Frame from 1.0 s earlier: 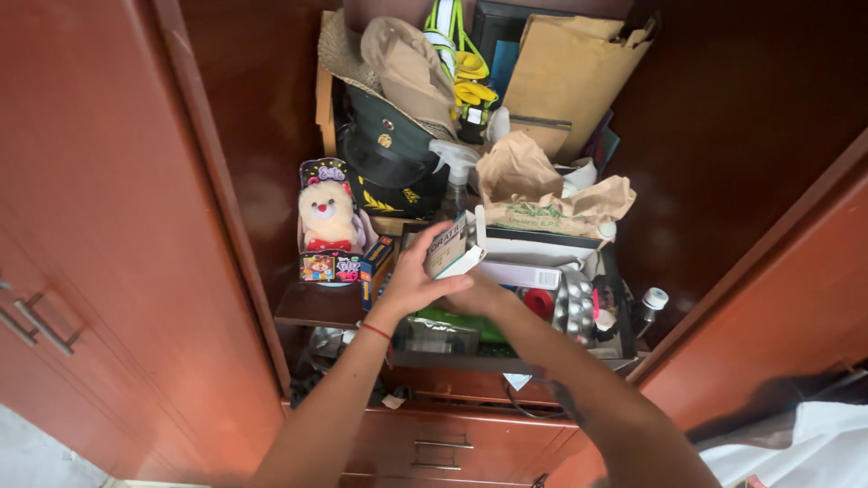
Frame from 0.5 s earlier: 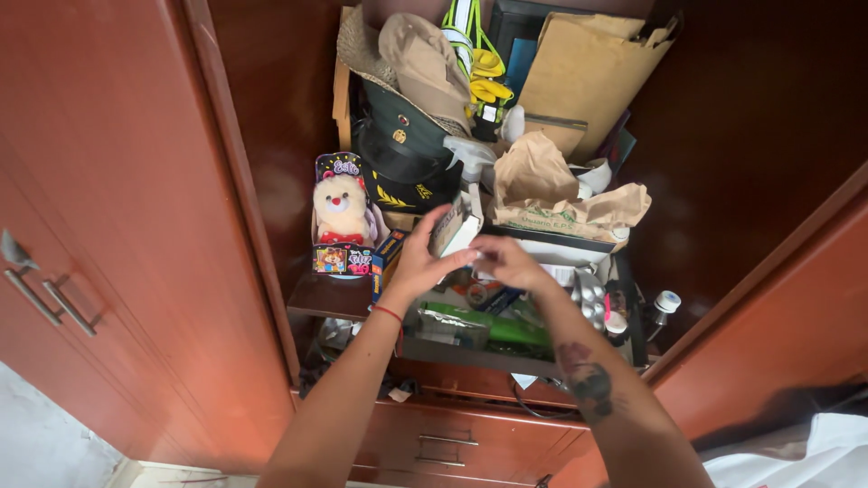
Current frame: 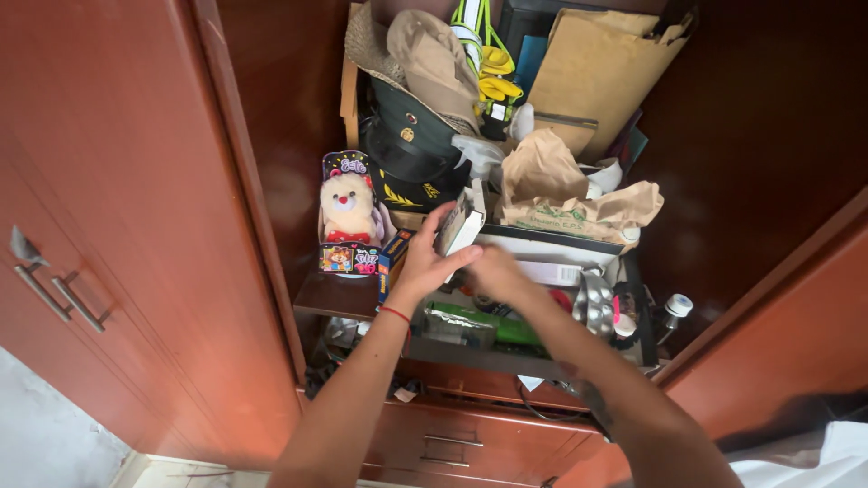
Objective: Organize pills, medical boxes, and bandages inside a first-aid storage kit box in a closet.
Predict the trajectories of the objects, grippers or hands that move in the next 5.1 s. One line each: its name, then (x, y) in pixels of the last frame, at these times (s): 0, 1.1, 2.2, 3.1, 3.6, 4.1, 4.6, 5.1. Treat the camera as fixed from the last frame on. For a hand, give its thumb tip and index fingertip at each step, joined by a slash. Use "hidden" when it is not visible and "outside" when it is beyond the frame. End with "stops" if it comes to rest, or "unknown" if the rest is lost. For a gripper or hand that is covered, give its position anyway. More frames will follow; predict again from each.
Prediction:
white Floratil medicine box: (461, 226) (497, 284) (487, 303) stops
small yellow and silver blister pack: hidden (589, 282) (618, 322) (641, 329) (640, 321) (636, 319) (632, 318) (627, 334)
left hand: (477, 251)/(454, 203) (487, 314)/(494, 262) (625, 335)/(618, 305) (628, 330)/(633, 320) (614, 320)/(628, 304) (613, 313)/(626, 301) (610, 317)/(622, 307) (615, 338)/(617, 333)
right hand: (476, 282)/(466, 266) (610, 292)/(610, 289) (630, 345)/(635, 327) (659, 343)/(667, 327) (664, 334)/(663, 328) (663, 337)/(656, 328) (654, 337)/(654, 327) (633, 349)/(644, 352)

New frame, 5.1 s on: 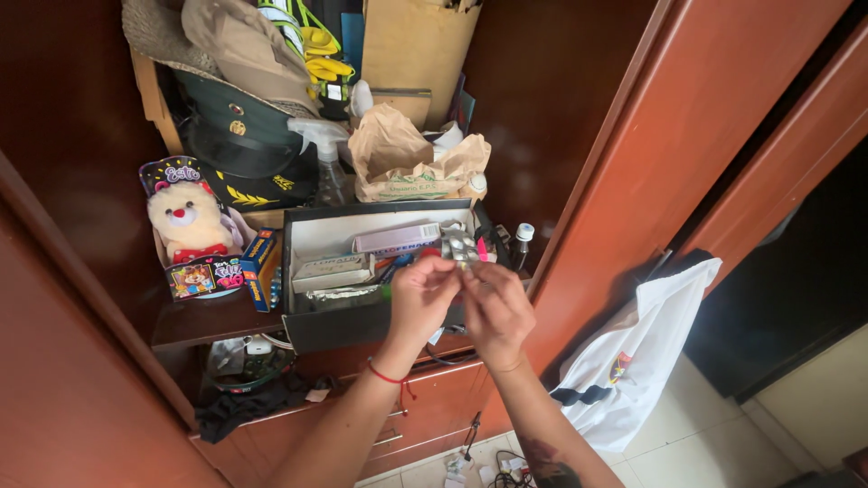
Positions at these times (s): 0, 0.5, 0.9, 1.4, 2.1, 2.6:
white Floratil medicine box: (332, 272) (332, 272) (332, 272) (332, 272) (332, 272) (344, 292)
small yellow and silver blister pack: (462, 266) (467, 266) (455, 273) (436, 268) (394, 257) hidden
black storage box with white interior: (382, 275) (382, 275) (382, 275) (382, 275) (382, 275) (408, 283)
left hand: (460, 273)/(460, 269) (460, 273)/(461, 269) (451, 273)/(456, 264) (433, 273)/(433, 265) (382, 325)/(366, 324) (374, 366)/(377, 366)
right hand: (465, 275)/(470, 273) (491, 263)/(487, 254) (462, 273)/(461, 262) (446, 267)/(442, 266) (399, 245)/(394, 248) (357, 260)/(357, 253)

